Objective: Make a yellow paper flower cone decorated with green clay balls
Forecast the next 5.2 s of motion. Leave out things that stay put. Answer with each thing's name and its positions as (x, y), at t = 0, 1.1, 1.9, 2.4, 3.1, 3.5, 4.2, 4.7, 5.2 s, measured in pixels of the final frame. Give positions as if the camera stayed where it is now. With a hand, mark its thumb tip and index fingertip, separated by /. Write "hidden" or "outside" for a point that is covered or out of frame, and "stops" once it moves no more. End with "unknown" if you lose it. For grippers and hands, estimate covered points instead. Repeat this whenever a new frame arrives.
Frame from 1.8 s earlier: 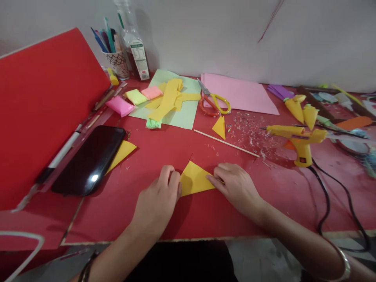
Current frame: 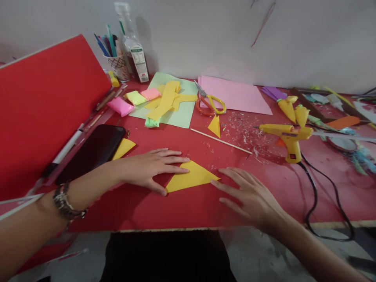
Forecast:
folded yellow paper: (192, 177) (180, 176) (189, 174) (190, 174) (191, 175) (192, 140) (184, 161) (184, 154) (186, 135)
left hand: (166, 194)/(188, 172) (148, 220)/(168, 190) (146, 218)/(167, 192) (146, 217)/(167, 190) (189, 175)/(192, 152) (179, 141)/(181, 144) (172, 147)/(172, 152) (168, 146)/(174, 151) (172, 140)/(165, 148)
right hand: (221, 196)/(211, 183) (180, 184)/(188, 182) (206, 180)/(212, 182) (224, 176)/(230, 181) (197, 174)/(188, 159) (202, 148)/(193, 142) (202, 161)/(189, 155) (197, 154)/(197, 157) (209, 136)/(213, 138)

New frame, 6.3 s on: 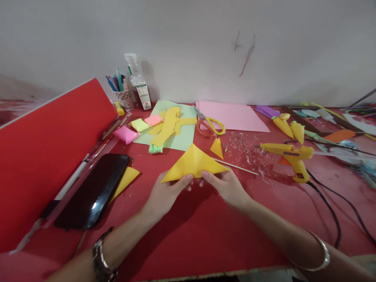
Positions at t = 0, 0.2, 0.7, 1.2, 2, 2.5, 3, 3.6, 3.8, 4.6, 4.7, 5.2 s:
folded yellow paper: (194, 164) (193, 165) (196, 166) (197, 170) (192, 172) (187, 175) (195, 184) (196, 197) (196, 196) (196, 196) (194, 193) (192, 190)
left hand: (193, 175)/(191, 185) (192, 174)/(190, 184) (191, 177)/(192, 186) (193, 180)/(195, 183) (196, 187)/(200, 180) (195, 184)/(191, 196) (199, 200)/(196, 207) (200, 192)/(191, 207) (201, 191)/(197, 204) (200, 189)/(183, 201) (199, 187)/(185, 201) (197, 184)/(189, 204)
right hand: (199, 173)/(201, 182) (197, 178)/(200, 182) (198, 179)/(199, 182) (196, 181)/(194, 183) (195, 183)/(191, 182) (196, 181)/(194, 183) (201, 174)/(207, 184) (197, 181)/(197, 182) (197, 181)/(196, 176) (199, 177)/(197, 178) (198, 177)/(203, 189) (195, 179)/(205, 198)

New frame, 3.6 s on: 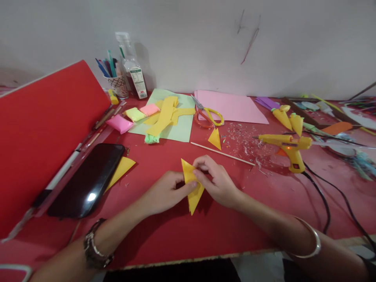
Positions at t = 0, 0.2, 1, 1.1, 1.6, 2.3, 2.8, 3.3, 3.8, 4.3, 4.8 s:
folded yellow paper: (193, 186) (193, 185) (193, 185) (191, 182) (189, 180) (189, 165) (189, 168) (185, 179) (191, 183) (190, 183) (188, 182)
left hand: (197, 181)/(188, 196) (198, 180)/(194, 193) (197, 178)/(180, 190) (196, 176)/(182, 190) (194, 174)/(185, 193) (196, 176)/(189, 200) (195, 175)/(192, 191) (187, 167)/(181, 183) (186, 174)/(186, 192) (195, 184)/(191, 191) (191, 174)/(179, 193)
right hand: (194, 171)/(194, 172) (195, 171)/(193, 166) (196, 167)/(194, 167) (195, 167)/(200, 179) (192, 168)/(202, 188) (197, 162)/(202, 186) (195, 166)/(202, 184) (196, 183)/(191, 174) (197, 174)/(198, 178) (194, 177)/(198, 171) (195, 171)/(210, 184)

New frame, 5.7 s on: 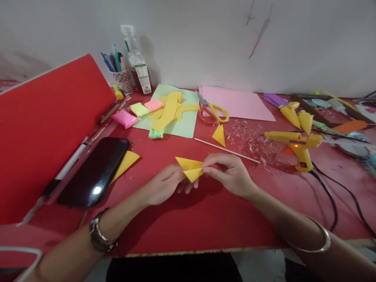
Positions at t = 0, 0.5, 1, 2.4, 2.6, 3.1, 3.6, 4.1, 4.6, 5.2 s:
folded yellow paper: (192, 168) (192, 170) (190, 166) (189, 173) (189, 174) (190, 178) (190, 166) (189, 165) stops
thin wooden stick: (227, 150) (227, 150) (227, 150) (227, 150) (227, 150) (224, 149) (216, 153) (201, 169) (198, 171) (196, 176)
left hand: (188, 172)/(194, 190) (192, 178)/(200, 192) (201, 174)/(193, 199) (186, 158)/(182, 178) (187, 157)/(178, 178) (191, 164)/(183, 174) (183, 160)/(187, 162) (184, 157)/(188, 160) (193, 170)/(194, 175) (196, 179)/(193, 190)
right hand: (202, 169)/(202, 174) (201, 166)/(203, 169) (199, 167)/(196, 163) (198, 173)/(200, 176) (197, 173)/(199, 176) (218, 149)/(211, 145) (213, 153)/(211, 157) (201, 171)/(197, 174) (201, 172)/(195, 175) (197, 178)/(197, 181)

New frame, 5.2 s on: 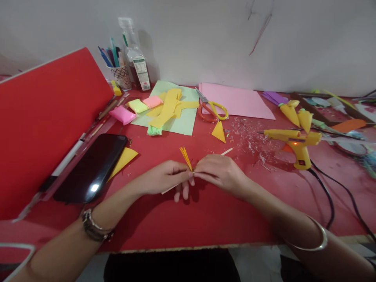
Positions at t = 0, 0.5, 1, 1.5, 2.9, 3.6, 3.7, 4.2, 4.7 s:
folded yellow paper: (186, 159) (185, 164) (186, 159) (184, 156) (181, 175) (182, 175) (182, 179) (184, 174) (182, 169)
thin wooden stick: (194, 172) (194, 182) (198, 172) (201, 166) (199, 180) (197, 178) (197, 178) (198, 173) (200, 175)
left hand: (194, 176)/(192, 187) (201, 172)/(191, 200) (194, 166)/(185, 189) (189, 164)/(190, 182) (194, 186)/(179, 199) (193, 186)/(180, 198) (192, 191)/(185, 192) (191, 176)/(183, 187) (191, 172)/(190, 192)
right hand: (196, 175)/(195, 178) (189, 187)/(190, 181) (193, 179)/(193, 176) (200, 169)/(191, 160) (194, 184)/(198, 181) (195, 181)/(202, 183) (193, 181)/(201, 183) (193, 176)/(197, 179) (199, 173)/(201, 178)

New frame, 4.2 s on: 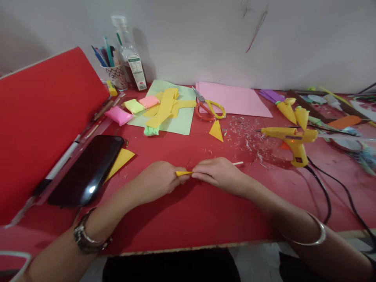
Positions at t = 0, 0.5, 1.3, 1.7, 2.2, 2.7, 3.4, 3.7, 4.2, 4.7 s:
folded yellow paper: (182, 174) (179, 170) (183, 176) (181, 172) (182, 173) (187, 177) (184, 171) (182, 168) (180, 164) (169, 152)
thin wooden stick: (195, 173) (197, 174) (193, 177) (240, 163) (238, 159) (243, 164) (224, 165) (217, 165) (205, 166) (218, 131)
left hand: (189, 176)/(181, 187) (188, 172)/(187, 193) (187, 177)/(178, 191) (191, 177)/(179, 193) (191, 175)/(178, 190) (190, 179)/(179, 186) (188, 176)/(193, 175) (194, 180)/(197, 175) (183, 167)/(179, 162) (171, 155)/(166, 154)
right hand: (191, 175)/(195, 179) (196, 173)/(199, 178) (190, 179)/(196, 183) (196, 174)/(200, 181) (191, 171)/(193, 174) (193, 176)/(197, 179) (198, 183)/(211, 197) (199, 184)/(214, 197) (198, 173)/(198, 173) (217, 143)/(214, 137)

